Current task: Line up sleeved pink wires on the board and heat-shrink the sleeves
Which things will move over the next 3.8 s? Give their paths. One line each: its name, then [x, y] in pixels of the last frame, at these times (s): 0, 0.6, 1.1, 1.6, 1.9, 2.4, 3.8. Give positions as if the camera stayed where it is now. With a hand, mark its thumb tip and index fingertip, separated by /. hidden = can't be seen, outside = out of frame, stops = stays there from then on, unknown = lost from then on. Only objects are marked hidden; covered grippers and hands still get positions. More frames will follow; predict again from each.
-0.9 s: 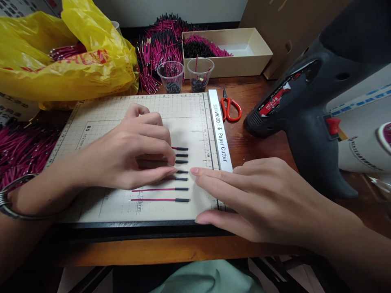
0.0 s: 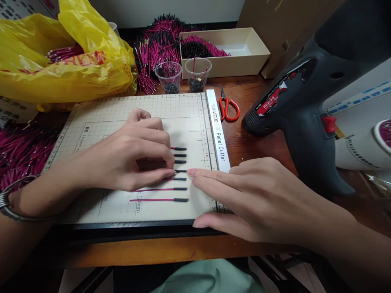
left hand: [173, 169]/[169, 174] [173, 159]/[171, 162] [176, 160]/[171, 164] [172, 156]/[169, 160] [170, 153]/[166, 162] [144, 187]/[151, 187] [149, 193]/[157, 200]
right hand: [194, 217]/[202, 187] [195, 203]/[200, 177] [191, 206]/[197, 175] [195, 202]/[200, 174] [195, 209]/[199, 178] [198, 209]/[203, 185] [204, 253]/[201, 219]

